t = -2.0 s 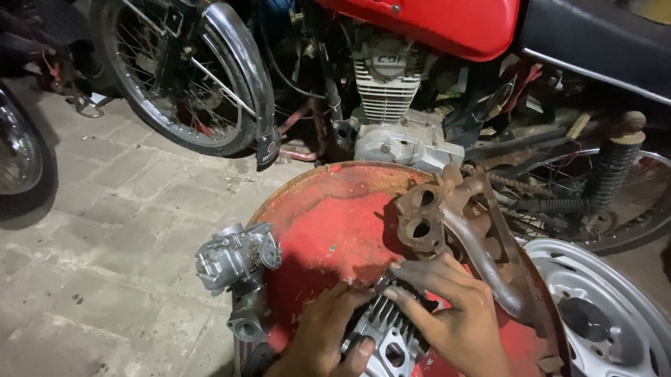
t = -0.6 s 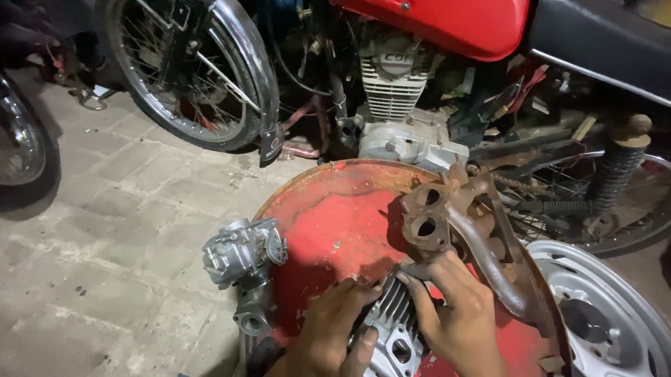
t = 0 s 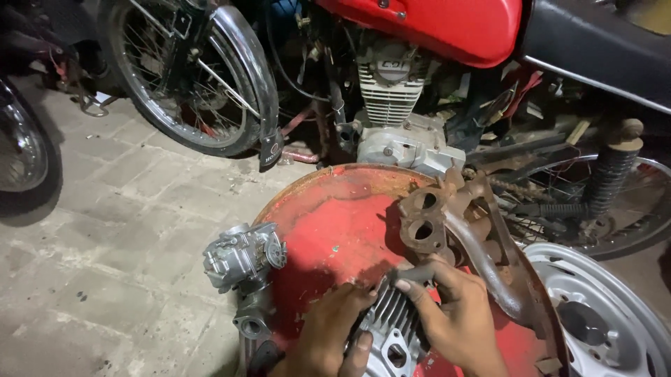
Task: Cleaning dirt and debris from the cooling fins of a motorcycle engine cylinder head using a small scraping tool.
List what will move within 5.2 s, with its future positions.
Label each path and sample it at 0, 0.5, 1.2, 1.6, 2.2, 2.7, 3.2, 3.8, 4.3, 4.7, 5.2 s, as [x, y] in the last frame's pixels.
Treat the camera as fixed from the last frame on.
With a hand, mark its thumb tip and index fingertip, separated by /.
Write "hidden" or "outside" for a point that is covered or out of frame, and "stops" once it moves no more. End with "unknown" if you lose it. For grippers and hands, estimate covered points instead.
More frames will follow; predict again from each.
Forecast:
silver finned cylinder head: [390, 330] [391, 328] [387, 329] [386, 326] [381, 329] [376, 335] [388, 330] [390, 325] [391, 324] [394, 322] [398, 318]
small gray scraping tool: [396, 276] [400, 273] [389, 279] [387, 280] [383, 296] [377, 311] [406, 274] [418, 268] [424, 266] [431, 263] [435, 265]
left hand: [366, 334]/[376, 299] [372, 337]/[377, 298] [367, 333]/[378, 299] [365, 331]/[370, 296] [364, 333]/[359, 295] [369, 335]/[375, 303] [372, 340]/[377, 298] [390, 365]/[376, 296] [385, 359]/[375, 299] [377, 304]/[360, 314] [369, 326]/[377, 307]
right hand: [399, 283]/[400, 284] [409, 274]/[405, 274] [393, 286]/[397, 289] [393, 285]/[392, 285] [387, 297]/[387, 302] [373, 314]/[375, 324] [410, 277]/[408, 275] [425, 270]/[425, 274] [432, 268]/[431, 276] [437, 264]/[442, 274] [439, 262]/[439, 274]

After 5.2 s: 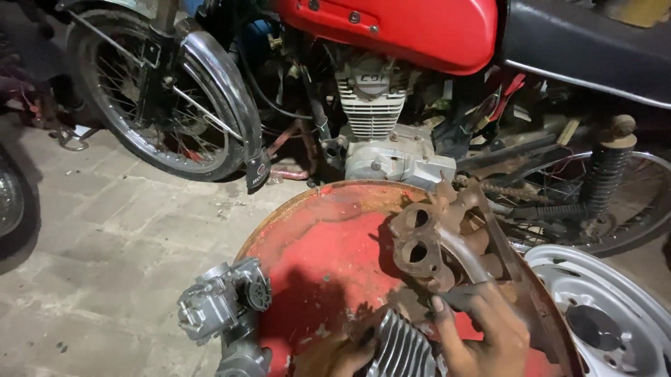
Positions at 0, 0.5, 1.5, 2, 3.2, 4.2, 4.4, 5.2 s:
silver finned cylinder head: [401, 351] [391, 360] [385, 366] [384, 365] [388, 368] [386, 374] stops
small gray scraping tool: [434, 296] [431, 300] [401, 330] [403, 336] [427, 322] [411, 328] [407, 318] [407, 327]
left hand: [370, 361]/[377, 340] outside/[369, 344] [361, 367]/[369, 336] [357, 368]/[365, 336] outside/[364, 335] outside/[369, 339] outside/[372, 343] outside/[373, 339]
right hand: [439, 294]/[440, 307] [434, 303]/[435, 311] [401, 339]/[406, 341] [401, 342]/[414, 339] [433, 323]/[434, 327] [415, 323]/[418, 329] [411, 324]/[417, 326] [410, 329]/[416, 336]

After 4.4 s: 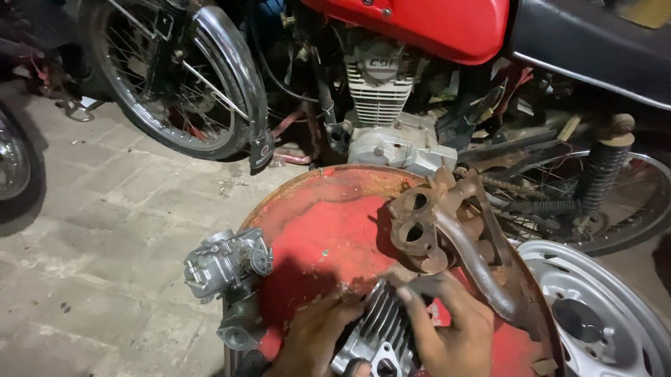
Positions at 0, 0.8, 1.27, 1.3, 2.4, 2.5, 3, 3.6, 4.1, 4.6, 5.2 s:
small gray scraping tool: [402, 286] [400, 295] [395, 310] [392, 313] [398, 309] [399, 310] [395, 300] [422, 282] [419, 283] [419, 292] [420, 299]
left hand: [367, 361]/[367, 307] [365, 366]/[368, 303] [366, 364]/[364, 307] [366, 362]/[363, 307] [374, 353]/[368, 311] [367, 357]/[361, 311] [362, 338]/[365, 309] [347, 334]/[354, 308] [356, 345]/[355, 308] [358, 363]/[355, 305] [358, 366]/[356, 304]
right hand: [404, 290]/[410, 294] [403, 296]/[408, 304] [394, 317]/[394, 313] [391, 322]/[392, 318] [398, 312]/[402, 304] [397, 316]/[400, 301] [399, 303]/[393, 298] [435, 282]/[430, 282] [424, 285]/[418, 288] [423, 294]/[420, 303] [429, 295]/[415, 300]

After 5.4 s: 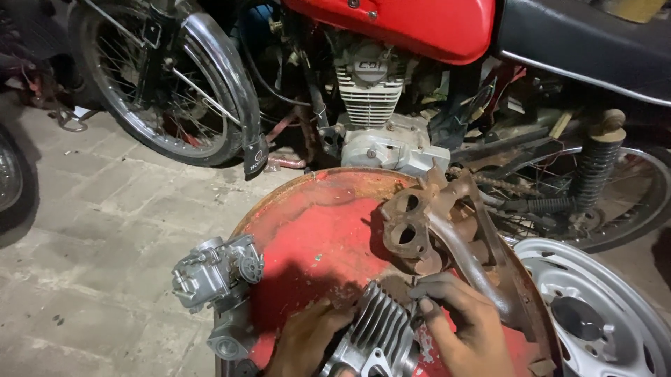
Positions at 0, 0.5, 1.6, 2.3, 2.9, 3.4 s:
small gray scraping tool: [414, 301] [414, 295] [410, 291] [410, 299] [399, 315] [411, 303]
right hand: [422, 298]/[409, 299] [422, 297]/[411, 293] [410, 299]/[409, 297] [409, 306]/[411, 305] [403, 324]/[401, 322] [415, 310]/[415, 303]

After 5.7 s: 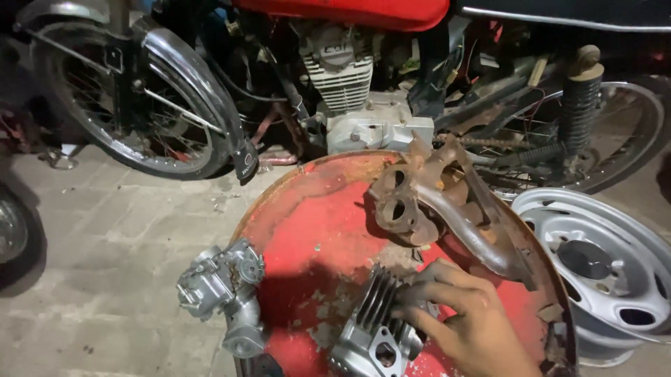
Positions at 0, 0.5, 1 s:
small gray scraping tool: [396, 303] [422, 256] [417, 261]
right hand: [395, 313]/[400, 309] [427, 257]/[432, 257] [422, 270]/[426, 266]

